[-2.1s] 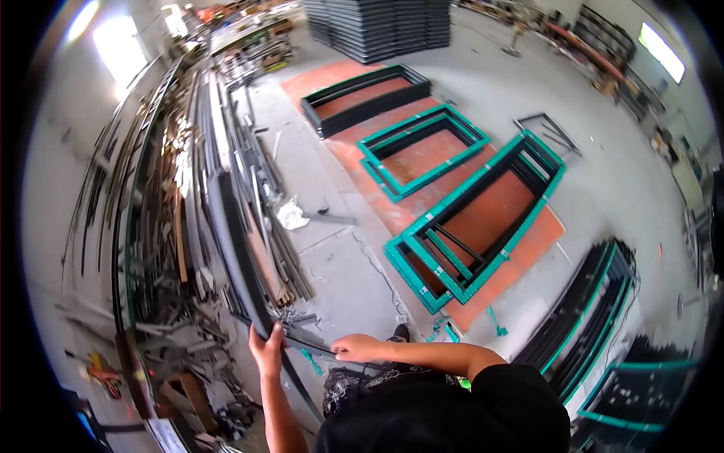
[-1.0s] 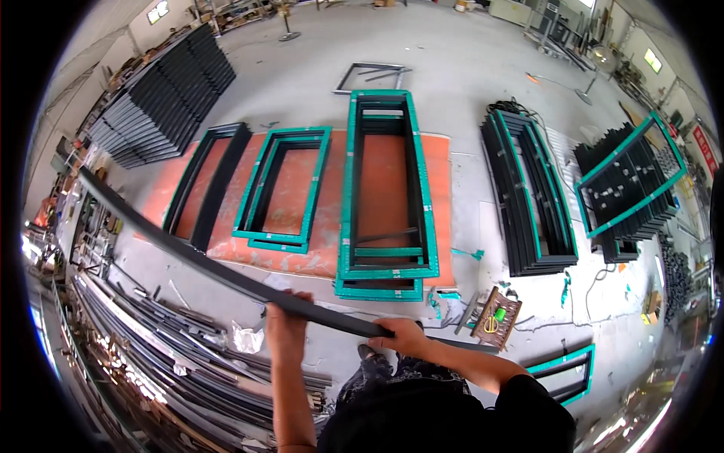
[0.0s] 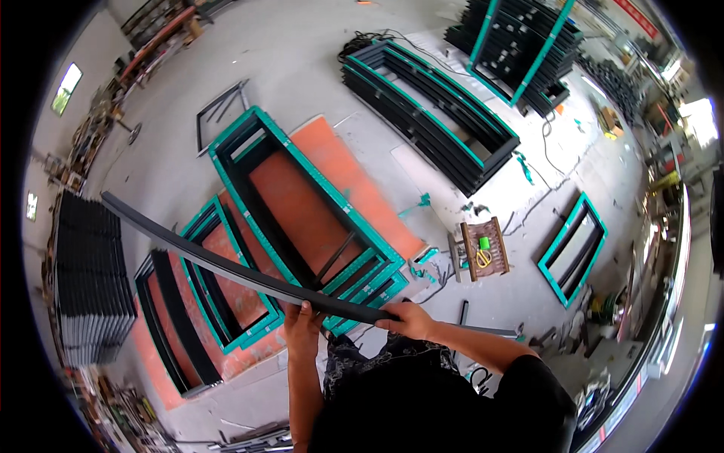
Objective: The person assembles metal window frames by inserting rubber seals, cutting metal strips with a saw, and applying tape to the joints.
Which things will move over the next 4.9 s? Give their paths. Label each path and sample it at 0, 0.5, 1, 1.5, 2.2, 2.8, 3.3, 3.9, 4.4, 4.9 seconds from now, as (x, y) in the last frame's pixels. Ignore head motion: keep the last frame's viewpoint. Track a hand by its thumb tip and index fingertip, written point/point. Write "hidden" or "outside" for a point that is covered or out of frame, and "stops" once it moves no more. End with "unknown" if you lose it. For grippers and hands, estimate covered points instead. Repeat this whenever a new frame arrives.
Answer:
long black frame strip: (283, 292) (255, 265) (249, 279) (283, 261) (262, 236) (286, 206) (290, 224) (268, 223) (271, 228) (276, 249)
long black frame strip: (286, 287) (268, 260) (390, 254) (382, 263) (391, 259) (374, 244) (371, 217) stops
left hand: (303, 302)/(307, 294) (255, 280)/(263, 276) (243, 266)/(246, 272) (296, 263)/(296, 263) (266, 217)/(266, 222) (319, 155)/(315, 154) (302, 248)/(301, 237) (271, 239)/(270, 227) (274, 237)/(274, 227) (270, 237)/(268, 232)
right hand: (379, 325)/(384, 321) (320, 340)/(331, 336) (395, 302)/(404, 304) (389, 289)/(395, 283) (382, 285)/(387, 272) (359, 250)/(361, 239) (359, 306)/(368, 292) (313, 291)/(320, 286) (314, 286)/(320, 283) (305, 290)/(312, 287)

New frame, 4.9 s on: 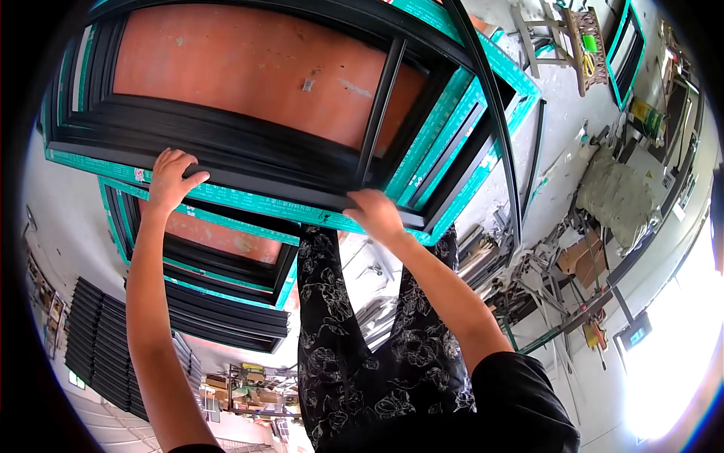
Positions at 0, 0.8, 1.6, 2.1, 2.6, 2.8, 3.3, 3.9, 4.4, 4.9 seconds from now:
long black frame strip: (232, 179) (215, 177) (150, 147) (167, 161) (203, 189) stops
long black frame strip: (493, 96) (493, 96) (493, 96) (493, 96) (455, 64) (440, 51) (307, 50) (225, 22) (289, 17) (299, 10)
left hand: (203, 174)/(191, 164) (183, 185)/(184, 164) (101, 140)/(102, 172) (106, 152)/(102, 177) (361, 117)/(354, 110) (469, 93)/(456, 94) (319, 56)/(340, 53) (204, 19)/(226, 12) (207, 6)/(223, 11) outside
right hand: (347, 213)/(352, 196) (366, 223)/(371, 208) (269, 210)/(263, 172) (256, 219)/(252, 180) (498, 188)/(517, 174) (500, 192)/(510, 187) (506, 190)/(516, 172) (428, 107)/(445, 94) (429, 76)/(429, 48) (434, 62)/(463, 16)

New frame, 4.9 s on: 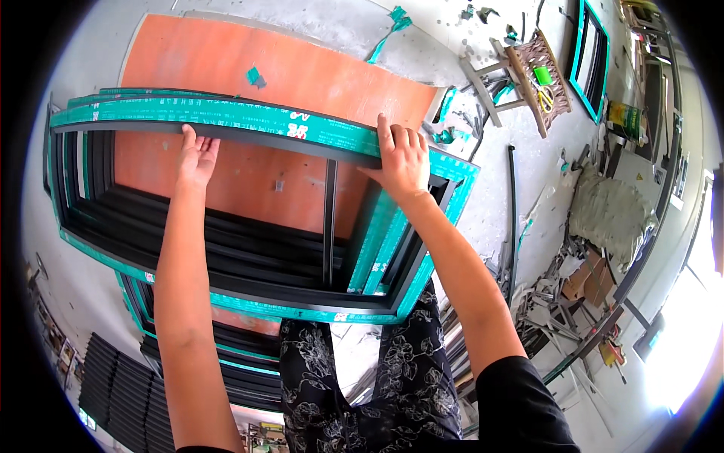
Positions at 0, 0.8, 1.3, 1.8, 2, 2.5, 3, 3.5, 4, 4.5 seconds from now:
long black frame strip: (249, 137) (220, 137) (234, 143) (239, 148) (243, 147) (254, 147) (248, 149) (256, 136) (254, 120) (254, 120)
left hand: (185, 122)/(200, 122) (153, 122)/(161, 124) (146, 123)/(151, 122) (163, 119)/(172, 120) (193, 122)/(210, 122) (189, 132)/(204, 125) (184, 148)/(198, 146) (184, 139)/(204, 135) (288, 240)/(279, 248) (300, 265)/(295, 273)
right hand: (369, 165)/(384, 116) (365, 165)/(377, 126) (362, 166)/(378, 125) (361, 167)/(374, 127) (358, 167)/(368, 124) (436, 146)/(443, 158) (439, 144)/(445, 159) (441, 138)/(442, 150) (444, 139)/(448, 151) (470, 131)/(474, 138)

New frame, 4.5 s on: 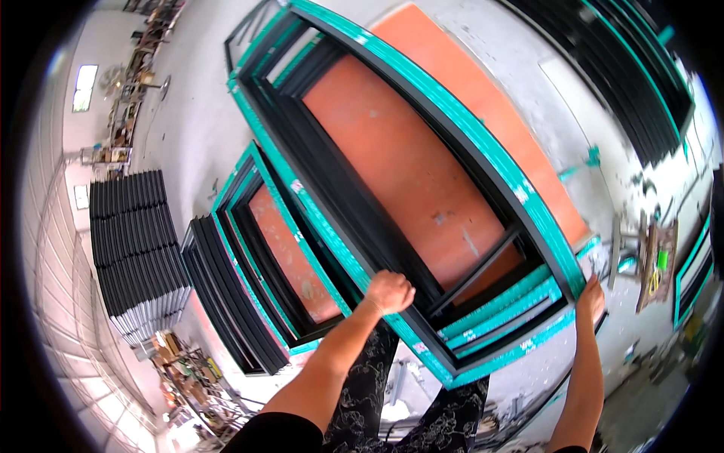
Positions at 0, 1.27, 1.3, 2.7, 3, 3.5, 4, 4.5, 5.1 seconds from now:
long black frame strip: (464, 147) (464, 147) (464, 147) (399, 210) (329, 225) (585, 236) (544, 212) (524, 223) (524, 223)
left hand: (413, 290)/(401, 294) (413, 298)/(400, 302) (410, 299)/(398, 303) (406, 295)/(396, 298) (396, 295)/(388, 296) (393, 288)/(387, 288) (537, 424)/(541, 421) unknown
right hand: (594, 275)/(590, 283) (492, 184)/(510, 152) (489, 185)/(505, 148) (463, 240)/(464, 235) (396, 288)/(411, 261) (571, 357)/(579, 368) (585, 335)/(591, 334) (555, 388)/(563, 381) outside

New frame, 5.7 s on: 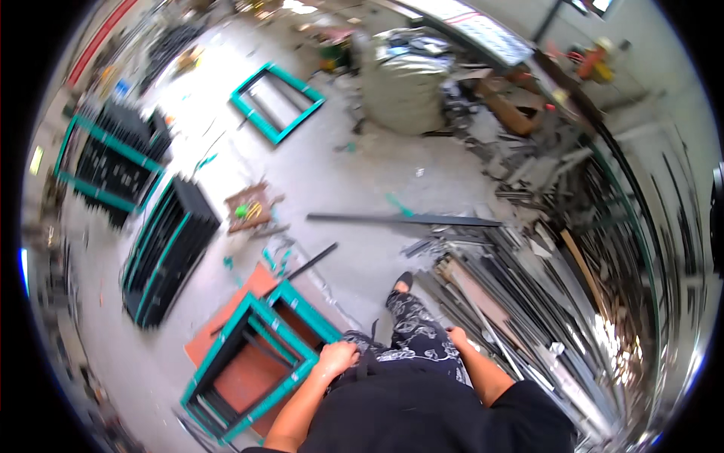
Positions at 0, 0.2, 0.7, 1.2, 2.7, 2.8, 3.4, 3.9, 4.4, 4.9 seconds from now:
shorter dark metal strip: hidden hidden (634, 209) (634, 209) (613, 157) (612, 154) (587, 161) (504, 148) (427, 182) (467, 202)
left hand: (357, 358)/(350, 354) (384, 299)/(380, 295) (369, 204)/(364, 205) (396, 100)/(395, 104) (568, 116)/(571, 112) (567, 117)/(571, 113) (532, 107)/(538, 110) (531, 118)/(537, 129) (524, 109)/(526, 114) (515, 82)/(515, 81)
right hand: (440, 332)/(443, 333) (455, 309)/(454, 310) (447, 302)/(444, 305) (475, 177)/(475, 181) (485, 133)/(477, 132) (500, 123)/(495, 126) (570, 131)/(564, 133) (485, 157)/(488, 150) (440, 183)/(446, 181) (467, 180)/(468, 178)

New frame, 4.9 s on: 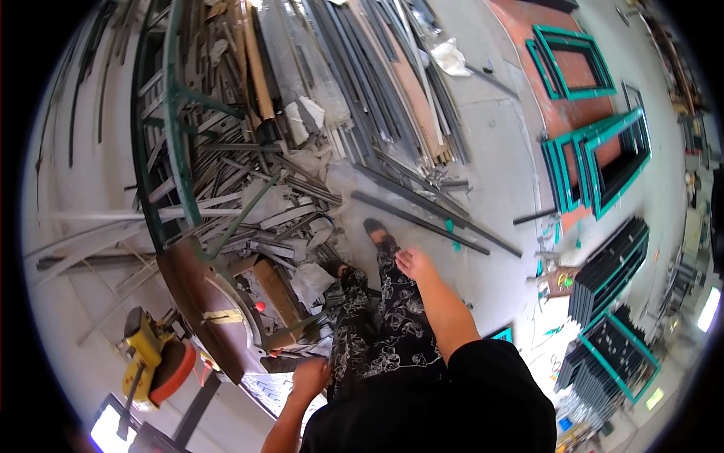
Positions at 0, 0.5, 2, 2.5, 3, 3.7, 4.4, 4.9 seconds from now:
left hand: (329, 369)/(323, 368) (411, 438)/(413, 425) (382, 429)/(379, 419) (369, 420)/(370, 412) (370, 404)/(372, 399) (370, 408)/(373, 405) (369, 395)/(374, 395) (360, 403)/(364, 399)
right hand: (409, 248)/(404, 248) (410, 223)/(411, 224) outside outside outside outside outside outside

